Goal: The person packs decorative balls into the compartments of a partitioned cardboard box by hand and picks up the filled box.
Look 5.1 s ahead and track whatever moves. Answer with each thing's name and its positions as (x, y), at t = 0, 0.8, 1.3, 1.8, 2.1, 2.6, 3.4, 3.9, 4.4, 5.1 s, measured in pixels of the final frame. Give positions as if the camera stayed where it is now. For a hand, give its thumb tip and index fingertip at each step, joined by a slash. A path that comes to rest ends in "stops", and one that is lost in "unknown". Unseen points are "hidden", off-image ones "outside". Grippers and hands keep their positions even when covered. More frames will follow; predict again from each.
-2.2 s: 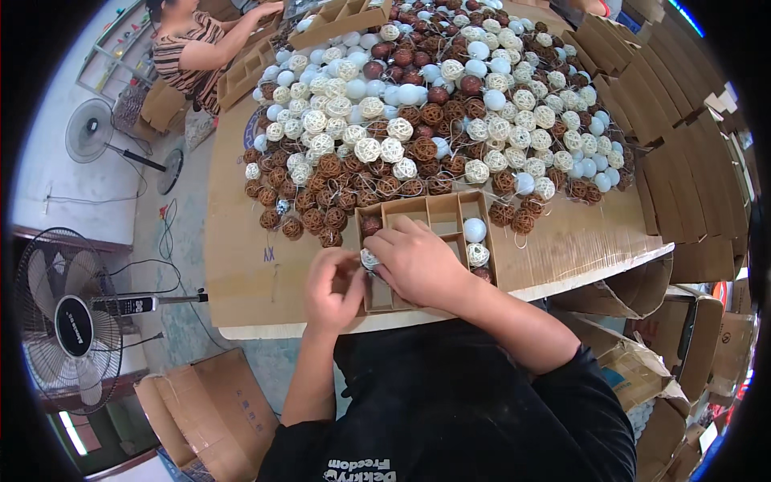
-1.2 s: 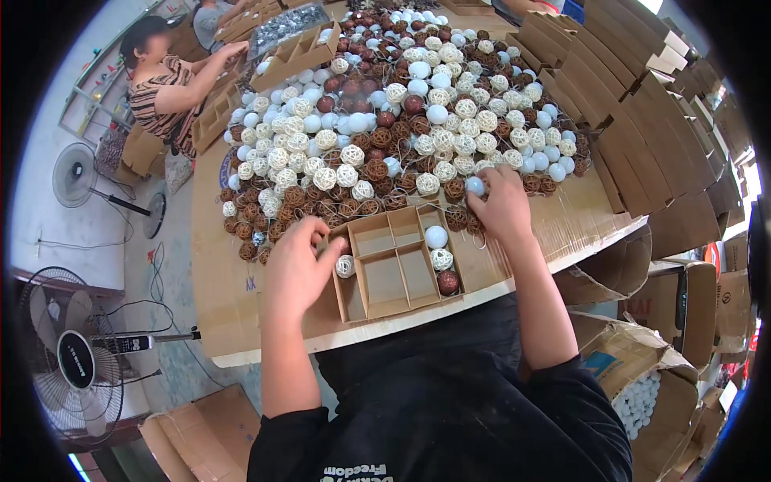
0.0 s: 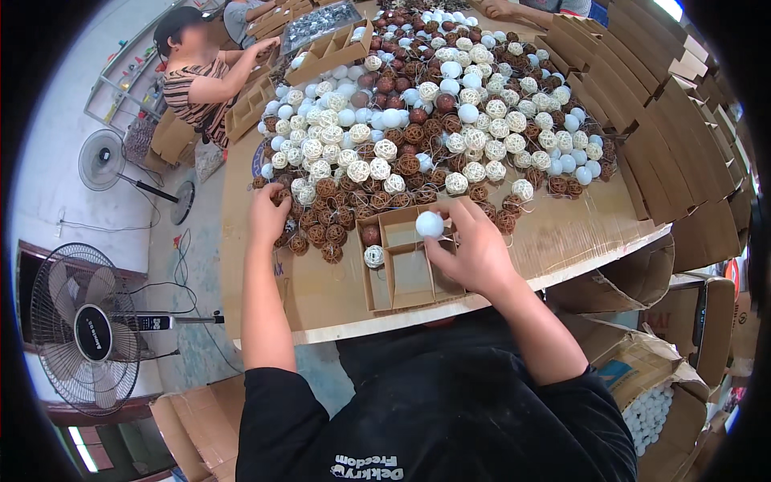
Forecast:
pale blue ball: (429, 224) (367, 274) (368, 274) (374, 267) stops
brown wicker ball: (278, 195) (319, 281) (363, 303) (379, 298) (380, 301) (379, 299) (377, 298) (368, 316) (361, 322) (359, 320)
white wicker ball: (522, 190) (436, 227) (439, 226) (432, 231) (436, 230) (432, 228) hidden hidden hidden hidden
brown wicker ball: hidden hidden hidden hidden hidden hidden (507, 202) (451, 209) (425, 223) (428, 221)
left hand: (289, 200)/(280, 188) (302, 286)/(304, 270) (367, 320)/(350, 288) (383, 309)/(377, 290) (391, 316)/(376, 291) (385, 301)/(374, 294) (386, 299)/(377, 292) (388, 331)/(365, 312) (377, 333)/(359, 316) (381, 331)/(368, 320)
right hand: (431, 241)/(436, 207) (381, 292)/(373, 270) (383, 291)/(384, 268) (432, 221)/(449, 209) (434, 229)/(454, 215) (428, 236)/(447, 226) (497, 206)/(510, 194) (449, 224)/(457, 198) (432, 228)/(427, 211) (427, 225)/(432, 213)

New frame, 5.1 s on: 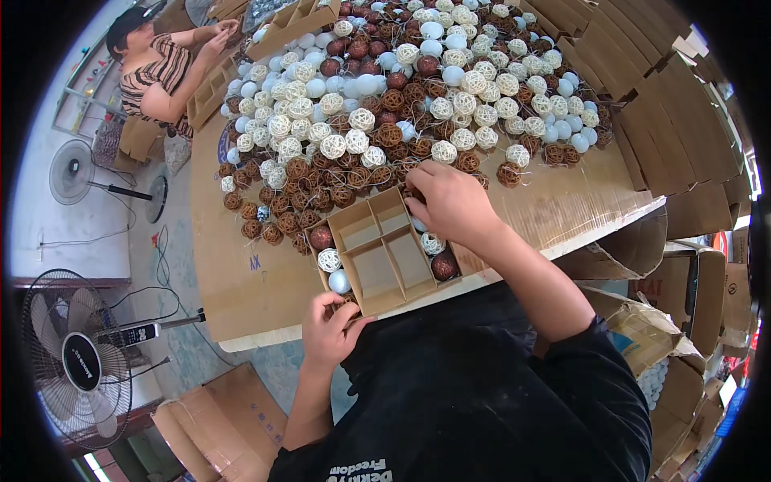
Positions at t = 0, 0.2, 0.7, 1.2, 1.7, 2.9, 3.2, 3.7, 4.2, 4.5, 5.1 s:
partitioned cardboard box: (383, 253) (383, 253) (386, 250) (395, 153) outside hidden hidden hidden hidden outside outside
partitioned cardboard box: hidden hidden hidden hidden hidden (446, 214) (423, 246) (420, 284) (414, 268) (400, 258) (402, 245)
white wicker ball: (329, 259) (329, 259) (329, 259) (310, 152) hidden hidden hidden hidden hidden hidden hidden
pale blue ball: (340, 281) (340, 281) (340, 281) (317, 183) hidden hidden hidden hidden hidden hidden hidden
brown wicker ball: (413, 195) (411, 197) (415, 191) (436, 91) hidden hidden hidden hidden hidden hidden hidden
left hand: (372, 318)/(356, 308) (371, 317)/(356, 309) (370, 317)/(359, 312) (347, 230)/(328, 227) (418, 43)/(389, 12) (318, 301)/(317, 300) (408, 280)/(405, 246) (398, 349)/(408, 300) (413, 326)/(413, 316) (441, 305)/(424, 303) (453, 289)/(424, 287)
right hand: (413, 199)/(417, 187) (412, 194)/(419, 191) (408, 180)/(428, 179) (501, 192)/(504, 199) (479, 194)/(488, 202) (504, 313)/(485, 296) (444, 317)/(432, 306) (485, 287)/(483, 277) (486, 189)/(476, 170) (483, 195)/(485, 172) (404, 133)/(410, 126)

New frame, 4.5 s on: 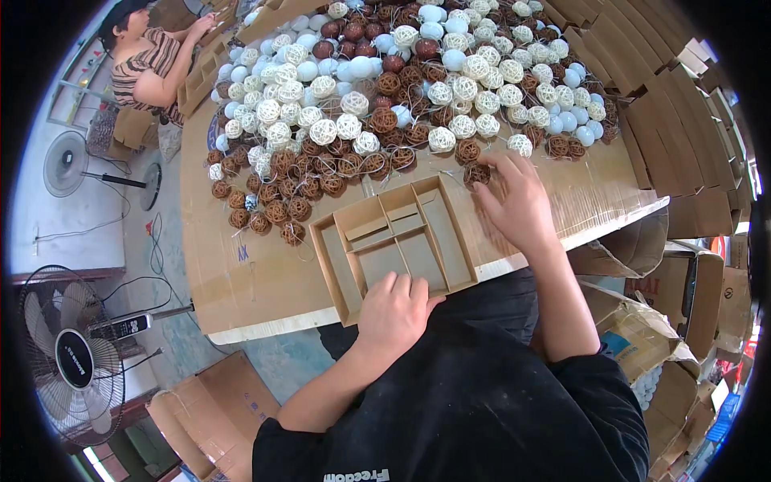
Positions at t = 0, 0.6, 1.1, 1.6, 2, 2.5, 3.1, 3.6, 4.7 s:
pale blue ball: (401, 116) (402, 112) (395, 95) (426, 137) (407, 127) (400, 128) stops
dark red ball: hidden hidden hidden hidden hidden hidden (454, 233) (455, 264) (454, 260)
dark red ball: hidden hidden hidden hidden hidden hidden (362, 85) (306, 236) (323, 230)
left hand: (435, 300)/(418, 297) (448, 283)/(418, 280) (448, 284)/(419, 280) (330, 106)/(314, 101) (379, 102)/(373, 87) (379, 106)/(370, 99) (366, 88)/(358, 72) (295, 235)/(314, 210) (332, 243)/(323, 226)
right hand: (483, 186)/(485, 162) (401, 119)/(407, 111) (401, 109)/(400, 81) (431, 159)/(433, 127) (409, 142)/(414, 118) (418, 47)/(421, 44) (470, 242)/(451, 217) (466, 279)/(451, 252) (466, 277)/(449, 250)

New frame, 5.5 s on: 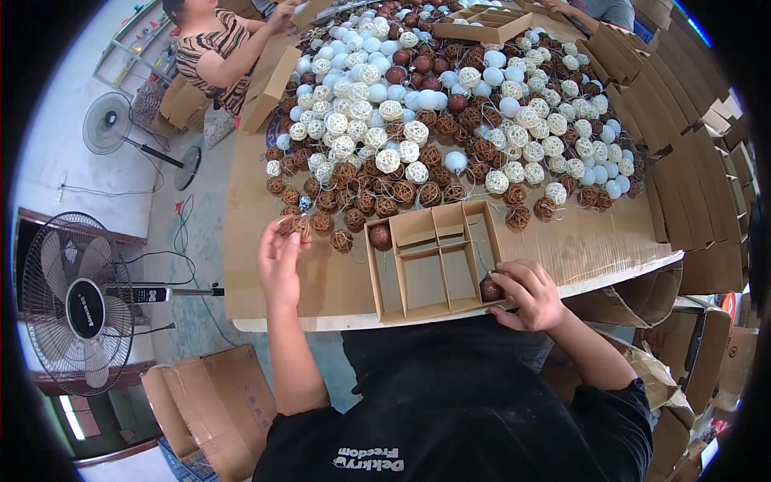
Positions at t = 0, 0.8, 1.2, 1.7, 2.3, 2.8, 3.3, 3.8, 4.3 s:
brown wicker ball: (296, 228) hidden hidden hidden (318, 251) stops
white wicker ball: (387, 160) (393, 157) (355, 211) (369, 288) (376, 258) (381, 259) stops
white wicker ball: hidden hidden hidden (411, 133) (461, 165) (492, 262) (492, 243) (564, 235) (523, 235)
white wicker ball: hidden hidden hidden hidden (407, 158) (423, 194) (417, 194) (368, 199) (404, 164)
left hand: (299, 233)/(286, 215) (392, 167)/(384, 144) (327, 209)/(343, 185) (369, 296)/(379, 268) (381, 272)/(374, 246) (385, 273)/(379, 251) (412, 231)/(409, 198) (391, 193)/(382, 185) (412, 200)/(399, 170)
right hand: (497, 307)/(496, 274) (492, 303)/(496, 267) (493, 278)/(499, 249) (406, 139)/(418, 123) (458, 176)/(467, 150) (483, 272)/(496, 252) (492, 241)/(497, 226) (570, 229)/(566, 219) (515, 247)/(535, 224)

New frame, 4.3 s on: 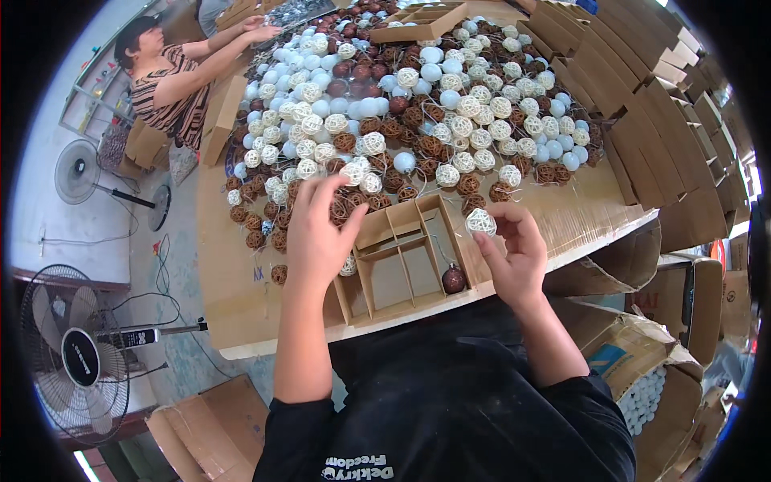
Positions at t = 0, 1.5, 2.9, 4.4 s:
white wicker ball: (481, 223) (446, 258) stops
pale blue ball: hidden hidden (558, 157) (563, 140)
left hand: (362, 209)/(344, 182) (339, 283)/(337, 279) (339, 282)/(338, 278) (334, 287)/(327, 286)
right hand: (473, 237)/(490, 210) (496, 197)/(501, 188) (547, 149)/(551, 142) (557, 141)/(564, 136)

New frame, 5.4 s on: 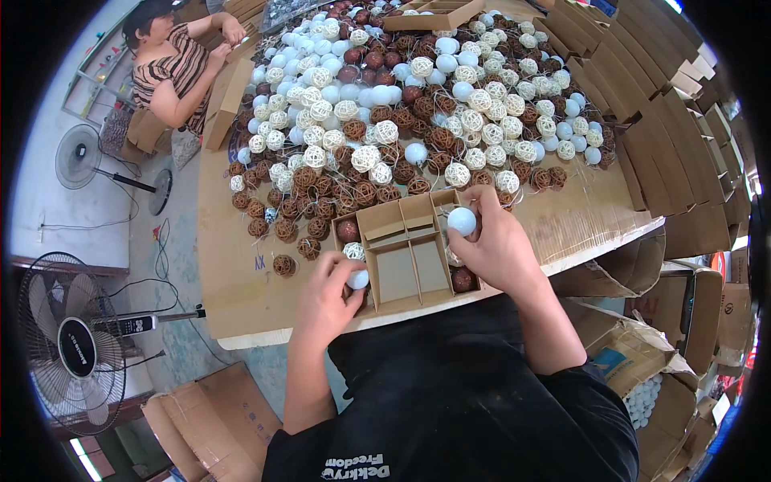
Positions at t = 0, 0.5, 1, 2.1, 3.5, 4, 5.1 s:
brown wicker ball: hidden hidden hidden (527, 197) (448, 206) stops
brown wicker ball: hidden hidden hidden hidden (332, 292) (319, 309) (362, 303)
left hand: (360, 290)/(360, 269) (366, 288)/(360, 267) (367, 287)/(357, 267) (483, 208)/(492, 181) (323, 304)/(315, 272) (311, 323)/(311, 292) (356, 311)/(350, 297)
right hand: (456, 233)/(467, 195) (455, 222)/(462, 212) (474, 215)/(477, 199) (521, 197)/(531, 187) (463, 212)/(459, 196) (456, 207)/(458, 185) (457, 207)/(458, 188)

